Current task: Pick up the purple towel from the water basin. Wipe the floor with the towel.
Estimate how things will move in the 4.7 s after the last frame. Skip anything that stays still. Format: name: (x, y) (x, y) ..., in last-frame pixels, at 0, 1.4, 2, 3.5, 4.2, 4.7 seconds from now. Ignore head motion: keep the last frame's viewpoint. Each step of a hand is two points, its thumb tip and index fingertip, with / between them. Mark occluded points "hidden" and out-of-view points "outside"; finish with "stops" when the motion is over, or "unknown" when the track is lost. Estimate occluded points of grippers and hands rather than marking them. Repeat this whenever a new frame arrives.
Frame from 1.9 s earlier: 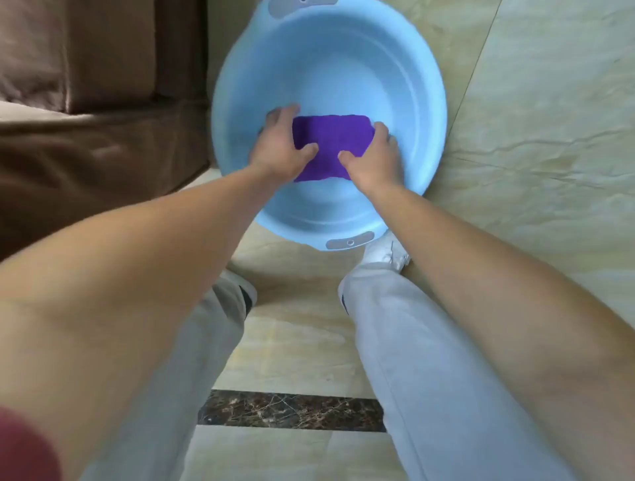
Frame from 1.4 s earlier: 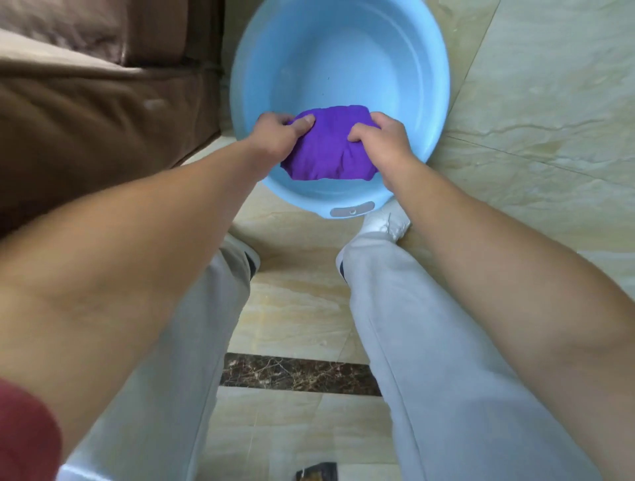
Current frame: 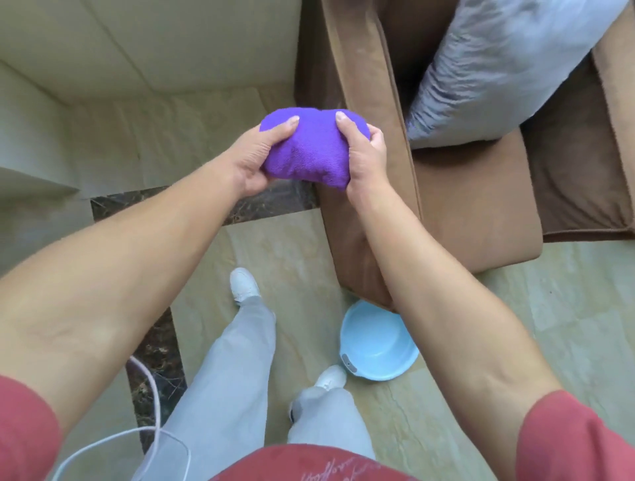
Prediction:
purple towel: (313, 147) (244, 99) (249, 93) (248, 98) (155, 107) (148, 110)
left hand: (299, 124)/(303, 125) (230, 90)/(229, 94) (227, 108)/(224, 101) (188, 151)/(162, 129) (153, 166)/(125, 152) (146, 168)/(120, 153)
right hand: (333, 123)/(347, 131) (252, 90)/(254, 88) (254, 92)/(259, 80) (235, 109)/(241, 90) (150, 124)/(144, 104) (143, 132)/(140, 111)

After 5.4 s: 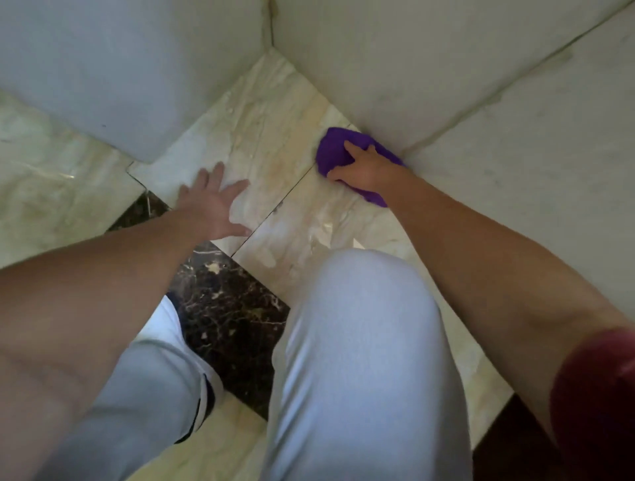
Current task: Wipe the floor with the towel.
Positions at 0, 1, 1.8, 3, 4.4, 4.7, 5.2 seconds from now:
purple towel: (357, 164) (263, 79) (242, 104) (121, 194) outside outside outside
left hand: (251, 232)/(247, 174) (192, 262)/(178, 207) (141, 287)/(105, 225) (105, 275)/(50, 217) outside outside outside
right hand: (326, 173)/(350, 141) (238, 101)/(250, 82) (228, 146)/(229, 95) (103, 241)/(104, 183) outside outside outside

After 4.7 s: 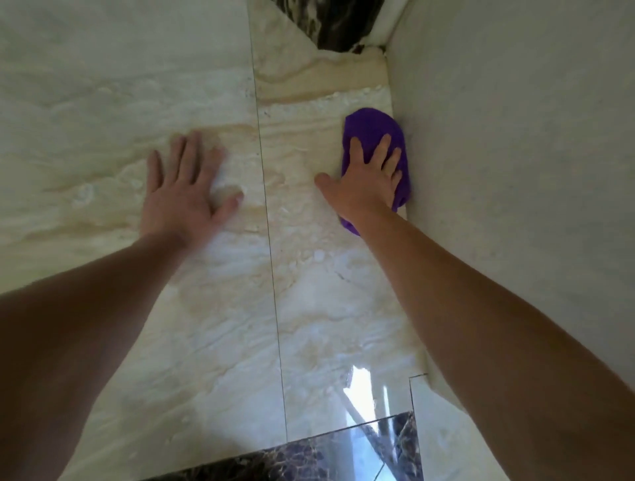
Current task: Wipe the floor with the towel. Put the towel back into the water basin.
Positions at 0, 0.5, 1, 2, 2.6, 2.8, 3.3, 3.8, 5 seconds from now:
purple towel: (375, 164) (366, 86) (294, 62) (332, 65) (366, 114) (374, 156) (394, 273) outside hidden
left hand: (237, 191)/(215, 144) (224, 149)/(192, 101) (224, 148)/(196, 103) (220, 145)/(194, 100) (221, 147)/(194, 102) (224, 144)/(197, 101) (252, 279)/(224, 231) outside/(381, 467) unknown
right hand: (320, 174)/(357, 138) (321, 85)/(350, 54) (252, 76)/(271, 53) (322, 92)/(317, 70) (343, 122)/(355, 90) (357, 165)/(361, 126) (380, 305)/(380, 263) outside unknown

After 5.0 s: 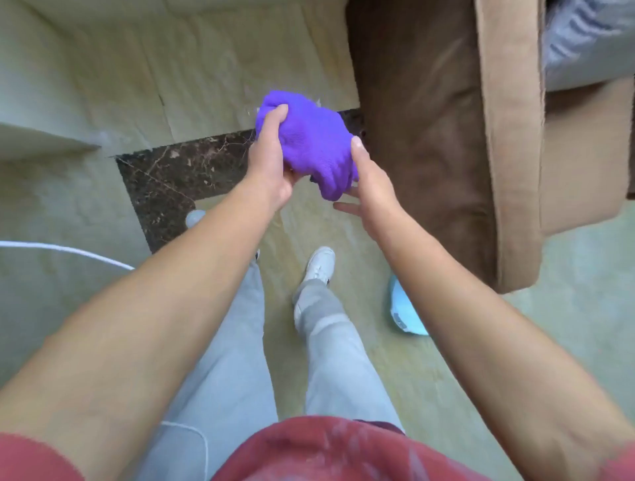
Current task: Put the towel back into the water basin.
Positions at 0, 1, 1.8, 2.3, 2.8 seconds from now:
purple towel: (311, 142) (482, 379) (525, 390) (461, 322) (417, 297)
left hand: (290, 112)/(299, 123) (497, 388)/(491, 373) (534, 393)/(526, 374) (465, 308)/(460, 304) (419, 286)/(416, 284)
right hand: (355, 142)/(338, 159) (517, 392)/(493, 370) (529, 399)/(531, 394) (466, 328)/(465, 326) (420, 303)/(421, 303)

